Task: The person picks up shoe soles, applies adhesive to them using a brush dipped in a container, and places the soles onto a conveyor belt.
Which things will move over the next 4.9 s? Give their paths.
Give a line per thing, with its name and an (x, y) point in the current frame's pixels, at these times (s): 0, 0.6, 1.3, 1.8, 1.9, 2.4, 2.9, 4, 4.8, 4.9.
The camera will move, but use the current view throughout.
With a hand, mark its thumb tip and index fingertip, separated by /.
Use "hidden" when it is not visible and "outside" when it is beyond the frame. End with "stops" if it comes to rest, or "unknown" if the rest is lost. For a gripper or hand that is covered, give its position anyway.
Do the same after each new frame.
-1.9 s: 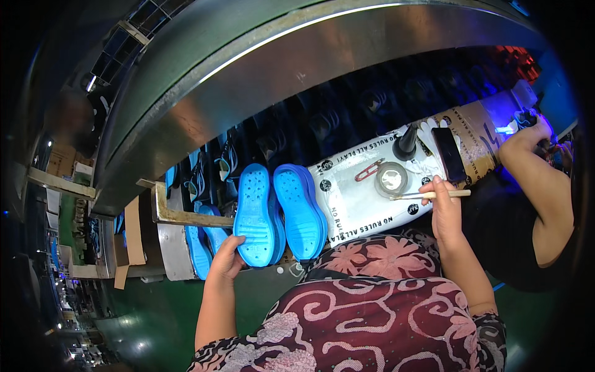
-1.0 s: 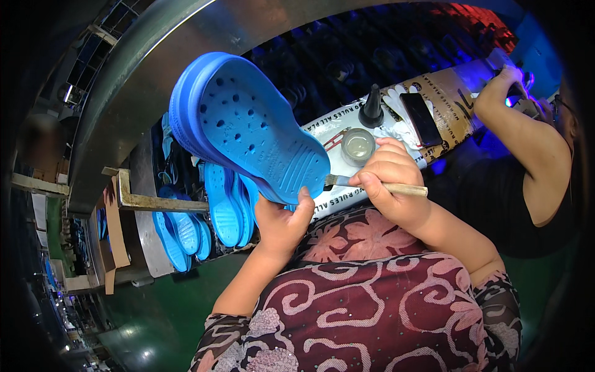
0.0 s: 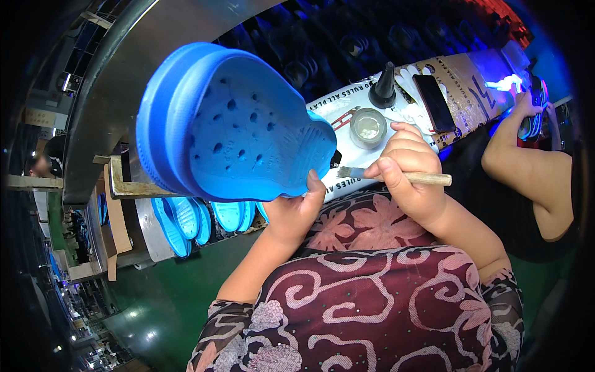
wooden-handled glue brush: (394, 176) (395, 170) (448, 154) (467, 152) (464, 151) (419, 148) (421, 146) (397, 182) (398, 177) (396, 177)
blue shoe sole: (237, 126) (241, 124) (285, 36) hidden hidden hidden hidden hidden hidden hidden
blue shoe sole: hidden hidden hidden hidden hidden (262, 172) (268, 168) (250, 121) (243, 125) (243, 126)
left hand: (316, 175)/(300, 154) (316, 174)/(308, 158) (307, 154)/(289, 104) unknown
right hand: (377, 164)/(377, 175) (376, 161)/(382, 168) (427, 136)/(421, 150) (468, 136)/(455, 147) (464, 136)/(451, 146) (415, 133)/(403, 147) (421, 127)/(409, 145) (378, 174)/(379, 180) (378, 169)/(378, 175) (377, 169)/(377, 175)

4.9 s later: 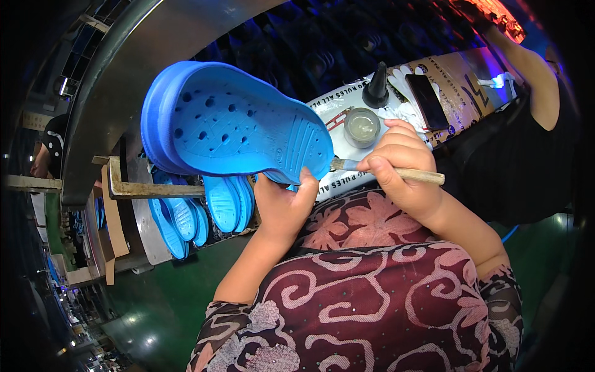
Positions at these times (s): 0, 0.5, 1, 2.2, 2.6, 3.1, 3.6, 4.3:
wooden-handled glue brush: (389, 171) (387, 167) (391, 169) (453, 147) (410, 147) (396, 122) (395, 114) (384, 168)
blue shoe sole: (220, 202) (220, 202) (220, 202) (220, 202) (217, 185) (220, 188) (226, 187) (241, 116)
left hand: (306, 171)/(293, 153) (307, 168)/(287, 148) (298, 166)/(284, 146) (400, 23)/(400, 26) (212, 201)/(200, 190) (207, 204)/(201, 200) (220, 211)/(224, 201) (294, 175)/(270, 147)
right hand: (370, 163)/(370, 169) (376, 151)/(373, 167) (378, 157)/(377, 166) (449, 131)/(441, 142) (404, 132)/(395, 146) (382, 112)/(381, 121) (381, 107)/(383, 114) (368, 152)/(366, 164)

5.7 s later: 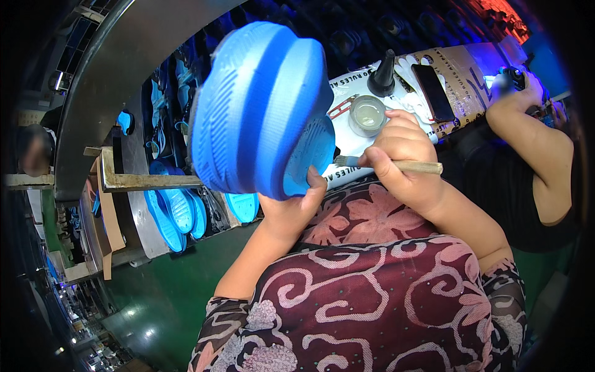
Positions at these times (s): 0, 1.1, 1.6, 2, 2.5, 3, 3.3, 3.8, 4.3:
wooden-handled glue brush: (389, 165) (399, 188) (440, 141) (439, 138) (466, 139) (456, 136) (435, 135) (427, 147) (424, 143)
blue shoe sole: (265, 116) (332, 126) (289, 126) (308, 130) (493, 67) hidden hidden hidden hidden
left hand: (311, 168)/(297, 144) (315, 167)/(312, 153) (305, 161)/(300, 140) (305, 154)/(311, 149) (466, 130)/(440, 87) (503, 28)/(493, 28) (264, 171)/(251, 151) (261, 185)/(250, 169) (266, 175)/(251, 168)
right hand: (368, 155)/(374, 162) (359, 163)/(369, 165) (437, 120)/(425, 137) (441, 116)/(425, 132) (448, 121)/(438, 134) (456, 121)/(444, 132) (431, 121)/(419, 133) (420, 131)/(410, 143) (424, 123)/(411, 142)

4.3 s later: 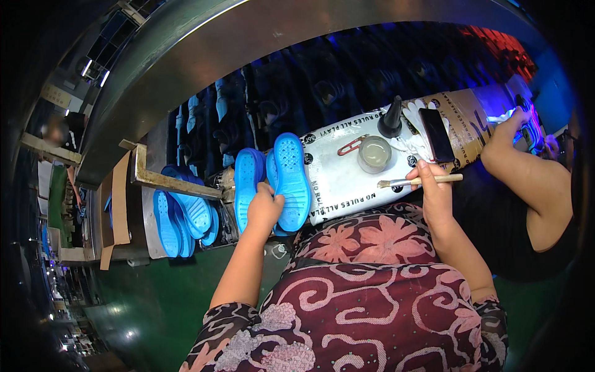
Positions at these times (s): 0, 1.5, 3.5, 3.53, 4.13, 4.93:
wooden-handled glue brush: (420, 180) (385, 195) (424, 185) (426, 186) (457, 183) (418, 184)
blue shoe sole: (291, 182) (265, 141) (239, 115) (251, 104) hidden hidden
left hand: (278, 197)/(266, 190) (314, 189)/(288, 165) (301, 171)/(262, 137) (307, 175)/(275, 135) unknown
right hand: (421, 162)/(409, 179) (371, 180)/(373, 195) (414, 167)/(409, 183) (416, 168)/(412, 183) (455, 168)/(446, 179) (414, 169)/(404, 183)

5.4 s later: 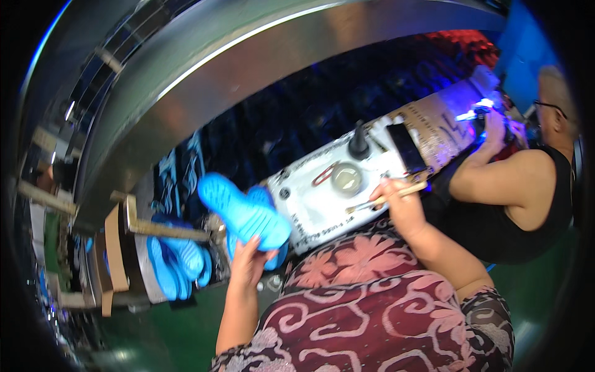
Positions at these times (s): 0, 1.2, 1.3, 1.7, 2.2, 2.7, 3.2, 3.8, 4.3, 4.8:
wooden-handled glue brush: (387, 197) (347, 221) (348, 220) (349, 228) (348, 228) (350, 228) (392, 207) (426, 195) (397, 200) (390, 173)
blue shoe sole: (244, 212) (253, 181) (253, 180) (248, 185) (239, 192) (250, 206) (261, 164) outside outside hidden
blue shoe sole: (263, 199) hidden hidden hidden hidden hidden hidden hidden (262, 228) (265, 220)
left hand: (256, 236)/(254, 223) (291, 232)/(272, 209) (292, 231)/(272, 208) (296, 232)/(278, 215) (296, 230)/(284, 217) (299, 232)/(282, 206) (283, 222)/(264, 188) (435, 3)/(432, 11) (267, 263)/(244, 244) (269, 259)/(269, 257)
right hand: (380, 183)/(372, 200) (327, 213)/(337, 221) (328, 214)/(337, 220) (327, 226)/(336, 226) (330, 222)/(339, 225) (333, 221)/(341, 225) (376, 197)/(381, 208) (416, 182)/(412, 194) (390, 190)/(386, 203) (385, 160)/(379, 171)

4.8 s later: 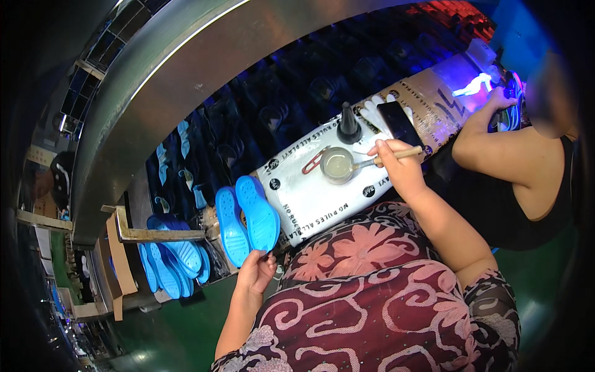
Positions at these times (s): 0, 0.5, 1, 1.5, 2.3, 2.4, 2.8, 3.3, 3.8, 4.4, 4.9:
wooden-handled glue brush: (383, 159) (359, 155) (370, 154) (351, 205) (336, 213) (335, 212) (338, 218) (343, 216) (346, 219) (383, 196) (386, 193)
blue shoe sole: (258, 213) (256, 214) (232, 201) (225, 174) (225, 175) (225, 174) (223, 179) (216, 179) (214, 180) (208, 224) (208, 223)
left hand: (265, 252)/(265, 250) (256, 238)/(263, 238) (264, 226)/(255, 214) (277, 214)/(257, 198) (280, 219)/(263, 204) (280, 219)/(264, 203) (282, 220)/(263, 204) (281, 217)/(260, 204) (273, 213)/(253, 202) (274, 222)/(248, 208) (282, 218)/(254, 204)
right hand: (377, 145)/(371, 158) (345, 152)/(350, 156) (356, 145)/(356, 156) (336, 189)/(338, 202) (313, 205)/(326, 214) (312, 204)/(325, 212) (312, 217)/(325, 218) (316, 213)/(330, 216) (324, 212)/(335, 215) (372, 177)/(371, 195) (377, 174)/(374, 192)

